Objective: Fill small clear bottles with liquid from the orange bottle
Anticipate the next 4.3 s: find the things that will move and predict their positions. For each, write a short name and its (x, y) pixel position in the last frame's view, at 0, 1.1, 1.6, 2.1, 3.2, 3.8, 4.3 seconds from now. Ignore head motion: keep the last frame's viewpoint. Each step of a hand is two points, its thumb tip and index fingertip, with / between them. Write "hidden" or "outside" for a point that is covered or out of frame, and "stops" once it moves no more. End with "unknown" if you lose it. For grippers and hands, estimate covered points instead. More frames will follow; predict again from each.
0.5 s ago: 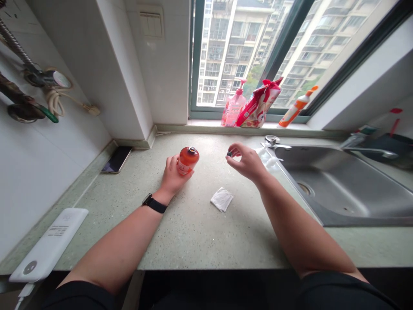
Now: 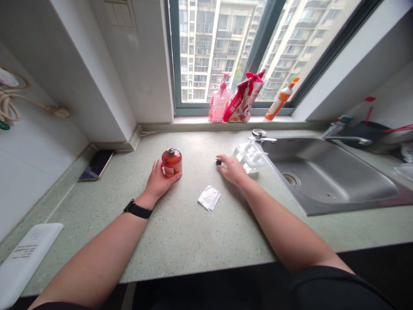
clear square bottle: (241, 153) (241, 153) (243, 155) (199, 182) (189, 183) stops
left hand: (179, 174)/(170, 162) (185, 186)/(176, 196) (190, 189)/(182, 195) (203, 199)/(194, 172) (194, 194)/(189, 176) (195, 194)/(188, 179) (195, 194)/(186, 179)
right hand: (219, 167)/(215, 160) (250, 158)/(257, 153) (247, 159)/(253, 154) (198, 184)/(207, 176) (196, 185)/(194, 177) (194, 187)/(197, 162) (199, 185)/(200, 161)

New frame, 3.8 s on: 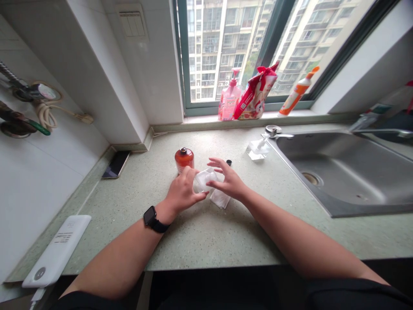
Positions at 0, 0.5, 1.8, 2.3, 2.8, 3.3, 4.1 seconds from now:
white pump head with tube: (217, 177) (220, 174) (223, 172) (217, 175) (220, 167) (224, 163) (227, 159)
right hand: (205, 185)/(208, 161) (211, 184)/(211, 160) (216, 180)/(218, 171) (207, 180)/(206, 172) (215, 173)/(215, 161) (222, 167)/(222, 156) (226, 163)/(225, 154)

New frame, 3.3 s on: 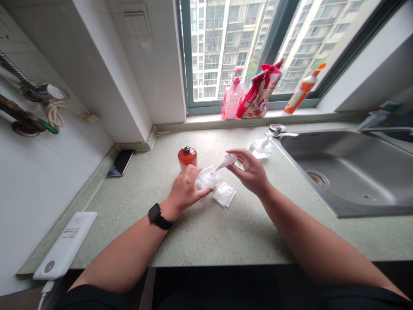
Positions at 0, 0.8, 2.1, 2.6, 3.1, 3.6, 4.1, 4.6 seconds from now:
clear square bottle: (208, 178) (208, 177) (209, 178) (210, 178) (210, 179) (211, 178) (214, 177) (217, 171)
white pump head with tube: (228, 161) (230, 158) (250, 157) (250, 162) (249, 163) (245, 163) stops
left hand: (213, 189)/(204, 173) (212, 188)/(204, 173) (210, 188)/(203, 173) (210, 188)/(203, 174) (211, 189)/(203, 175) (211, 189)/(204, 174) (211, 189)/(206, 168) (192, 167)/(177, 153)
right hand: (225, 165)/(226, 154) (229, 162)/(228, 152) (248, 160)/(248, 159) (249, 163)/(248, 164) (248, 164)/(247, 163) (232, 172)/(227, 157) (218, 188)/(213, 167) (219, 181)/(218, 163)

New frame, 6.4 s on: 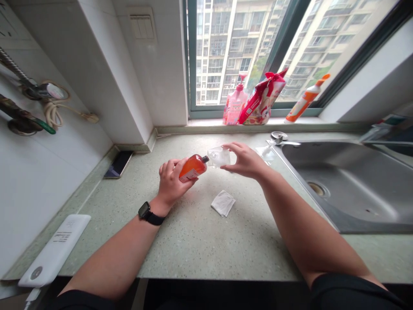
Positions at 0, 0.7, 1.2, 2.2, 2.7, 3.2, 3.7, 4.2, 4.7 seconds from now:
right hand: (222, 167)/(220, 150) (222, 165)/(217, 146) (222, 165)/(216, 143) (222, 163)/(216, 145) (222, 162)/(215, 145) (222, 161)/(215, 144) (222, 161)/(215, 143) (222, 167)/(217, 147) (224, 171)/(220, 153)

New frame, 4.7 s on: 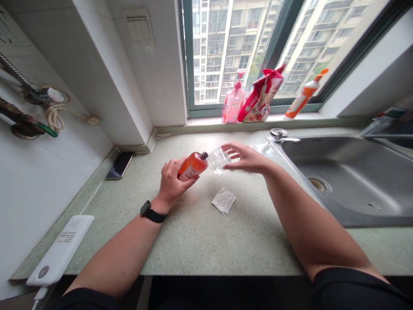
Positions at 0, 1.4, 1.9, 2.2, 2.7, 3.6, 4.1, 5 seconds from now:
clear square bottle: (219, 158) (224, 147) (220, 146) (224, 143) (221, 148) (219, 154) stops
left hand: (198, 177)/(188, 158) (202, 181)/(194, 160) (204, 183)/(196, 163) (202, 181)/(190, 162) (200, 183)/(188, 161) (199, 179)/(189, 156) (201, 180)/(191, 158) (202, 181)/(193, 158)
right hand: (223, 168)/(219, 151) (228, 155)/(225, 142) (223, 154)/(222, 140) (226, 152)/(228, 137) (224, 158)/(225, 141) (222, 165)/(220, 146) (221, 166)/(217, 148) (221, 166)/(213, 145)

